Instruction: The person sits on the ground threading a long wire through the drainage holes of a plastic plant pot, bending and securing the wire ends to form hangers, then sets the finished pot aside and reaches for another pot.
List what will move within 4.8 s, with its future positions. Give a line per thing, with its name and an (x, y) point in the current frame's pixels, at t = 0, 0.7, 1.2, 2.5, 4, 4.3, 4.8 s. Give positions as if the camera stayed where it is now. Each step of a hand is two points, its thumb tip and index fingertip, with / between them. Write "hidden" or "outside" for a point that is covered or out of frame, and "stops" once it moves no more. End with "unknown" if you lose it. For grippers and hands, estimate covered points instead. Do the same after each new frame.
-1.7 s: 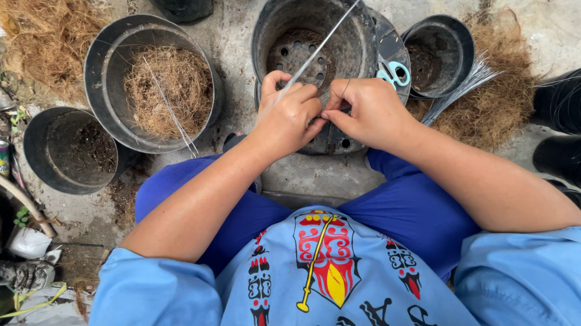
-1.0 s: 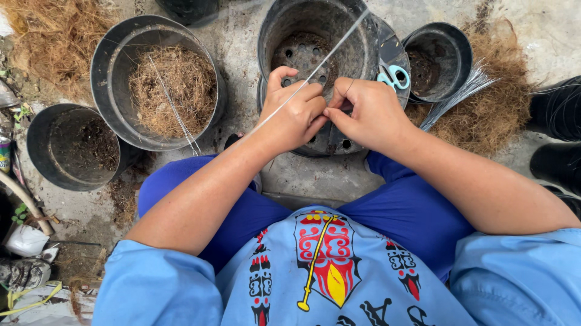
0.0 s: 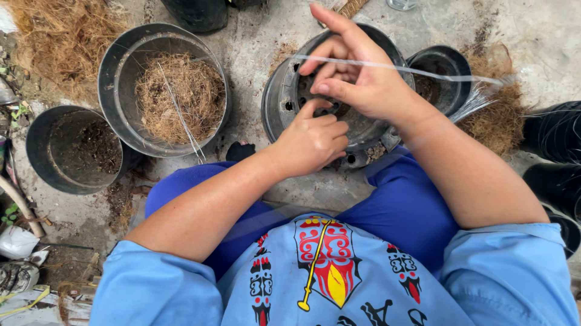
black plastic plant pot: (345, 86) (340, 85) (336, 78) (338, 82) (336, 90) (334, 91) (333, 103)
thin metal wire hanger: (418, 72) (408, 65) (416, 69) (440, 98) (435, 49) (435, 71) (447, 76)
left hand: (341, 157)/(334, 148) (334, 166)/(327, 142) (341, 166)/(352, 157) (320, 49)/(341, 37) (327, 58)/(340, 46) (308, 76)/(303, 24) (295, 73)/(298, 62)
right hand: (319, 88)/(320, 14) (335, 61)/outside (376, 15)/(360, 22) (384, 64)/(391, 62) (317, 77)/(320, 63) (318, 75)/(318, 68) (321, 61)/(330, 60)

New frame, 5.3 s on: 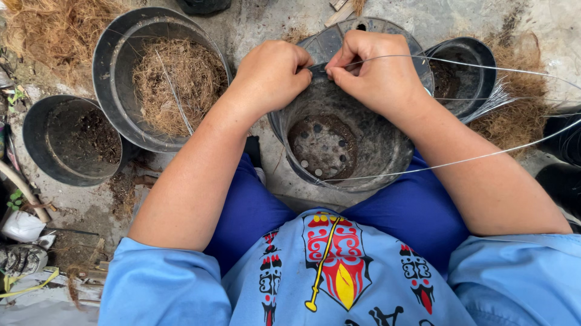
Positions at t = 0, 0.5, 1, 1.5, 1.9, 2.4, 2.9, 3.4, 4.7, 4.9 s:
black plastic plant pot: (345, 129) (346, 129) (346, 129) (345, 129) (344, 128) (341, 123) (344, 121) (347, 121) (352, 109) (353, 110)
thin metal wire hanger: (481, 67) (480, 70) (480, 71) (480, 75) (472, 76) (469, 73) (472, 84) (473, 79) stops
left hand: (306, 75)/(309, 68) (307, 75)/(306, 73) (307, 76)/(305, 75) (307, 77)/(304, 75) (306, 75)/(301, 77) (304, 68)/(300, 70) (309, 67)/(303, 68) (309, 67)/(305, 70) (314, 64)/(304, 64) (316, 65)/(306, 64)
right hand: (332, 68)/(342, 66) (332, 71)/(345, 69) (334, 69)/(343, 68) (331, 73)/(344, 71) (324, 80)/(334, 78) (321, 77)/(331, 78) (332, 65)/(339, 67) (332, 61)/(344, 66) (334, 58)/(353, 64) (333, 59)/(351, 63)

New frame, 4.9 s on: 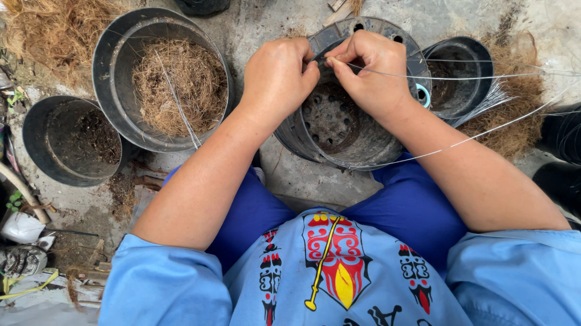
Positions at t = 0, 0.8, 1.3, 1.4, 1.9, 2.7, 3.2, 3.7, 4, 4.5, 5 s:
black plastic plant pot: (351, 110) (350, 110) (350, 109) (351, 109) (349, 107) (349, 107) (354, 114) (355, 127) (354, 146) (355, 153) (356, 155)
thin metal wire hanger: (472, 79) (472, 80) (470, 95) (470, 92) (471, 104) (472, 108) (470, 112) (468, 92) (468, 71) (464, 55) (463, 56)
left hand: (314, 65)/(304, 65) (315, 66)/(305, 67) (315, 66)/(308, 62) (315, 67)/(309, 61) (314, 62)/(308, 58) (321, 62)/(319, 53) (321, 78)/(328, 55) (316, 82)/(320, 68) (313, 93)/(313, 86) (311, 100)/(309, 96) (313, 101)/(310, 99)
right hand: (331, 59)/(350, 63) (334, 60)/(348, 64) (338, 55)/(349, 59) (338, 54)/(350, 58) (327, 53)/(343, 66) (336, 58)/(350, 63) (344, 68)/(357, 70) (340, 73)/(359, 77) (337, 86)/(346, 81) (340, 92)/(346, 92) (337, 96)/(346, 96)

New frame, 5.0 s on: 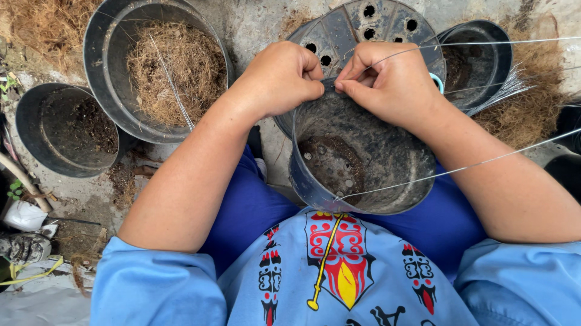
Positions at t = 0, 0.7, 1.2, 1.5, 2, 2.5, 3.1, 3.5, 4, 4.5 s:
black plastic plant pot: (361, 146) (360, 146) (359, 142) (354, 132) (354, 134) (354, 133) (370, 106) (381, 96) (388, 100) (365, 106)
thin metal wire hanger: (481, 43) (463, 43) (438, 71) (460, 98) (471, 82) (470, 86) (473, 63) (474, 63) (476, 99) (471, 104)
left hand: (317, 89)/(314, 86) (319, 88)/(313, 87) (316, 82)/(314, 88) (311, 77)/(309, 73) (317, 79)/(310, 73) (317, 81)/(308, 77) (324, 79)/(310, 69) (333, 83)/(319, 72) (336, 91)/(328, 86) (323, 69)/(316, 62)
right hand: (343, 84)/(353, 84) (337, 89)/(347, 86) (335, 103)/(340, 102) (338, 95)/(341, 92) (336, 77)/(349, 79) (338, 77)/(352, 78) (346, 56)/(362, 60) (353, 58)/(369, 60) (348, 74)/(364, 77) (345, 60)/(360, 62)

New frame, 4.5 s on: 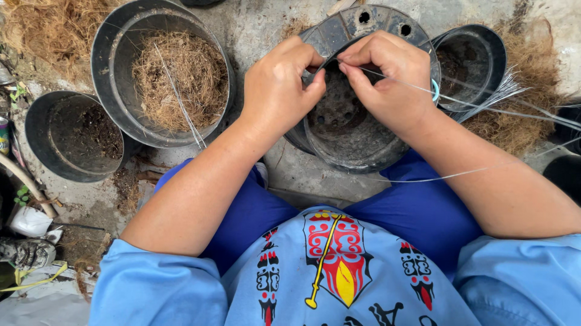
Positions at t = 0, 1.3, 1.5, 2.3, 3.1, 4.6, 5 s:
black plastic plant pot: (363, 109) (367, 109) (365, 109) (357, 108) (357, 105) (357, 94) (355, 95)
thin metal wire hanger: (468, 104) (464, 110) (464, 115) (462, 127) (461, 115) (466, 63) (461, 73)
left hand: (322, 74)/(315, 67) (343, 74)/(345, 54) (342, 70)/(345, 50) (340, 54)/(345, 43) (340, 53)/(344, 36) (336, 43)/(336, 46) (331, 40)/(334, 45)
right hand: (343, 64)/(358, 67) (355, 66)/(364, 68) (351, 65)/(362, 69) (351, 60)/(357, 62) (350, 57)/(358, 55) (351, 25)/(356, 24) (348, 20)/(353, 21)

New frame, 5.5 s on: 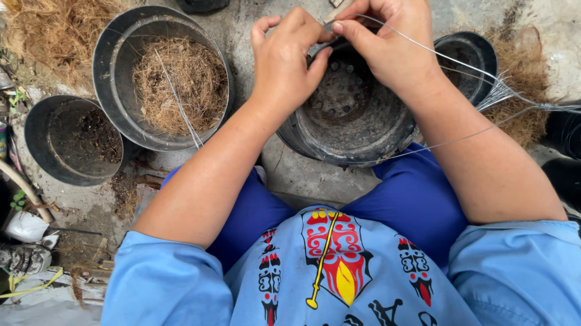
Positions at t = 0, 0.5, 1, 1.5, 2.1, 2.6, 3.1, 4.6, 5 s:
thin metal wire hanger: (458, 62) (457, 65) (457, 61) (455, 63) (458, 44) (455, 59) (456, 38) (454, 66) (455, 70)
left hand: (328, 48)/(327, 39) (329, 52)/(331, 41) (328, 49)/(331, 36) (325, 44)/(327, 42) (329, 42)/(325, 41) (335, 40)/(325, 37) (332, 32)/(324, 34) (328, 49)/(322, 46) (327, 46)/(323, 45)
right hand: (342, 28)/(338, 21) (352, 34)/(342, 26) (344, 47)/(351, 37) (348, 46)/(354, 38) (350, 38)/(352, 29) (343, 44)/(347, 32) (366, 33)/(346, 28) (341, 46)/(346, 36) (344, 48)/(352, 40)

